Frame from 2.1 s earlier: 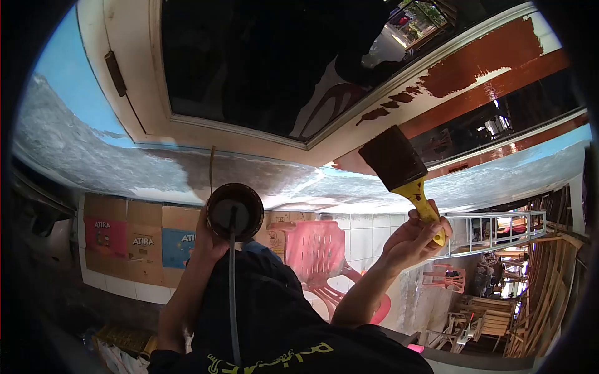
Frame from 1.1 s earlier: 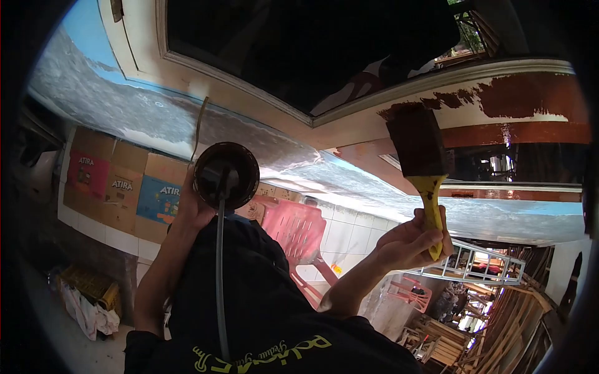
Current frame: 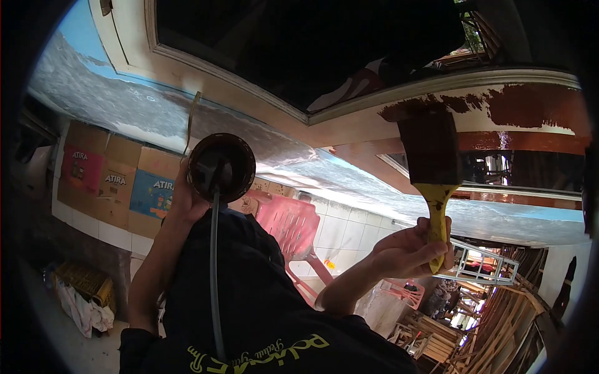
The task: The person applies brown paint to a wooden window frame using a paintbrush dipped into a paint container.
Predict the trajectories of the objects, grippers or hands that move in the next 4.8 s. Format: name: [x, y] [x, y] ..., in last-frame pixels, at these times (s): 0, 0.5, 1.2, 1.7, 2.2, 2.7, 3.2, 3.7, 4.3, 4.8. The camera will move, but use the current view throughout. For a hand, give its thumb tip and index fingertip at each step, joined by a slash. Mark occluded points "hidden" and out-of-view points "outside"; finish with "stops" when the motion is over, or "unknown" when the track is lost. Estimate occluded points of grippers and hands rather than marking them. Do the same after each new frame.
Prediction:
paintbrush with yellow handle: [435, 183] [450, 184] [464, 172] [477, 172] [488, 178] [506, 185] [518, 184] [524, 181] [538, 192] [513, 186]
right hand: [447, 251]/[447, 243] [459, 255]/[455, 247] [473, 247]/[470, 240] [488, 249]/[485, 239] [494, 256]/[492, 245] [500, 261]/[499, 252] [506, 263]/[504, 251] [515, 261]/[504, 253] [514, 275]/[509, 257] [504, 268]/[499, 256]

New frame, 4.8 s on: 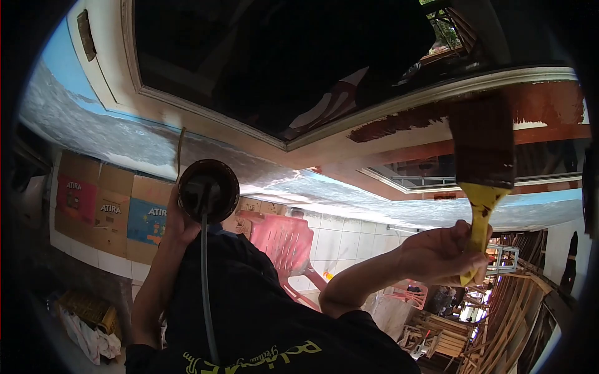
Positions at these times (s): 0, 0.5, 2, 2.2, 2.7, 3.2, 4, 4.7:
paintbrush with yellow handle: [485, 185] [467, 192] [435, 198] [419, 193] [414, 190] [410, 186] [421, 192] [408, 192]
right hand: [483, 264]/[478, 253] [468, 267]/[464, 256] [450, 259]/[450, 257] [440, 259]/[443, 253] [433, 251]/[436, 248] [429, 253]/[435, 248] [437, 257]/[439, 252] [424, 258]/[427, 253]

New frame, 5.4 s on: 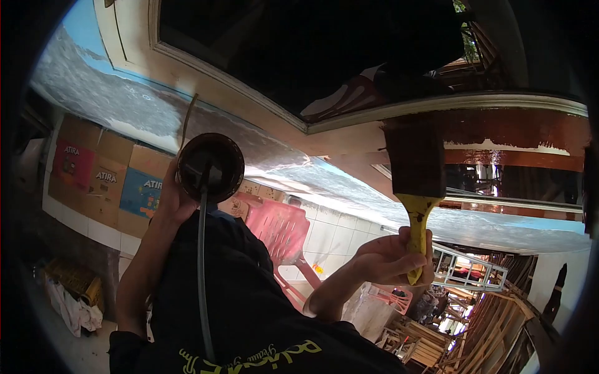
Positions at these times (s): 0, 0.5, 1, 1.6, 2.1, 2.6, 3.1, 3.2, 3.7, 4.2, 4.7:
paintbrush with yellow handle: [418, 194] [417, 203] [415, 226] [277, 203] [236, 194] [213, 193] [192, 195] [191, 193] [188, 188] [195, 204] [200, 207]
small can of brown paint: [210, 167] [208, 170] [188, 172] [178, 178] [191, 185] [179, 183] [170, 183] [168, 183] [162, 181] [167, 182] [170, 182]
left hand: [175, 156]/[201, 151] [174, 160]/[199, 155] [157, 170]/[182, 161] [148, 173]/[175, 165] [155, 170]/[181, 171] [147, 166]/[172, 170] [138, 168]/[163, 169] [135, 168]/[160, 169] [131, 169]/[155, 167] [135, 169]/[159, 169] [138, 167]/[163, 167]
right hand: [425, 260]/[429, 256] [422, 268]/[424, 260] [418, 284]/[421, 274] [331, 247]/[336, 236] [273, 225]/[262, 218] [246, 225]/[229, 215] [224, 224]/[199, 216] [221, 223]/[197, 215] [188, 231]/[192, 207] [193, 239]/[201, 220] [194, 236]/[202, 218]

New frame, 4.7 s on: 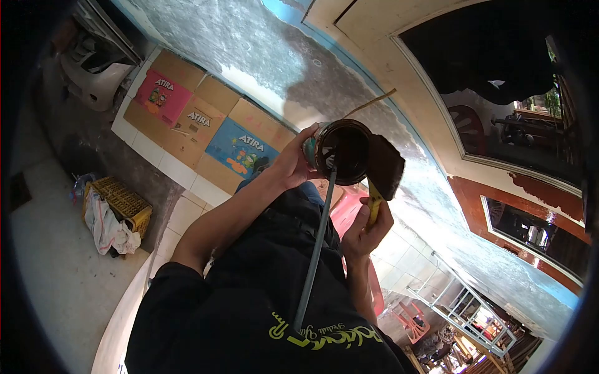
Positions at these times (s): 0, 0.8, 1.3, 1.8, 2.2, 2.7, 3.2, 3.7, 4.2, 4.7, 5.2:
paintbrush with yellow handle: [380, 185] [377, 184] [379, 186] [377, 183] [393, 196] [404, 202] [453, 211] [472, 213] [489, 222] [495, 217] [495, 221]
left hand: [312, 125]/[334, 135] [315, 129]/[336, 140] [314, 129]/[335, 142] [315, 131]/[335, 142] [319, 130]/[338, 142] [322, 132]/[340, 142] [322, 132]/[342, 139] [318, 129]/[337, 137] [322, 129]/[340, 136] stops
right hand: [363, 207]/[377, 194] [362, 206]/[372, 196] [363, 208]/[375, 198] [366, 210]/[378, 197] [388, 224]/[384, 207] [401, 229]/[395, 211] [430, 220]/[437, 213] [453, 225]/[455, 221] [477, 246]/[482, 242] [488, 243]/[496, 238] [490, 245]/[497, 240]

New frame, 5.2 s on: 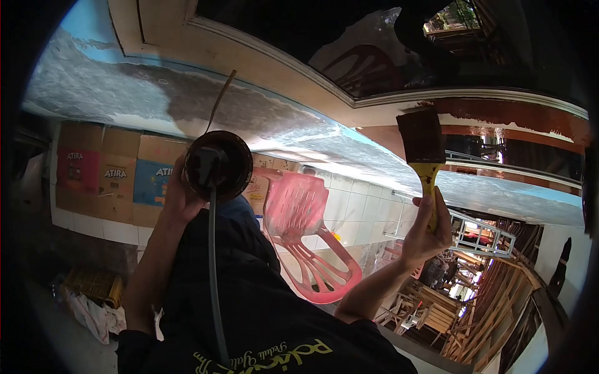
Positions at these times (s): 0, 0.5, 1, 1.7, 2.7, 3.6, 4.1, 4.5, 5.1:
paintbrush with yellow handle: [426, 165] [423, 159] [417, 156] [413, 157] [413, 162] [431, 164] [414, 157] [403, 156] [406, 160]
right hand: [429, 196]/[437, 186] [425, 192]/[433, 184] [420, 189]/[428, 181] [415, 189]/[423, 182] [413, 193]/[420, 188] [429, 195]/[435, 189] [414, 187]/[421, 182] [403, 188]/[412, 182] [403, 189]/[412, 185]

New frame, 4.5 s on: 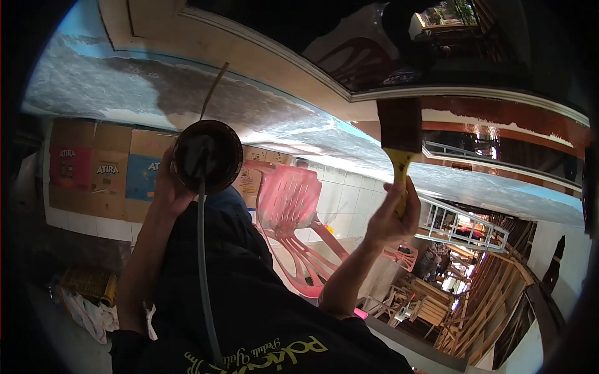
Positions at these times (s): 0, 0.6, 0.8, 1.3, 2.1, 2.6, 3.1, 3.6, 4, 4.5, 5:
paintbrush with yellow handle: [401, 152] [403, 156] [405, 153] [400, 156] [387, 155] [381, 154] [379, 149] [376, 152] [376, 154] [369, 148] [377, 155]
right hand: [400, 184]/[408, 179] [399, 185]/[408, 181] [405, 182]/[412, 177] [398, 183]/[407, 180] [385, 182]/[393, 178] [381, 182]/[388, 178] [378, 177]/[385, 174] [372, 179]/[383, 177] [372, 178]/[381, 176] [367, 177]/[379, 174] [373, 180]/[383, 179]

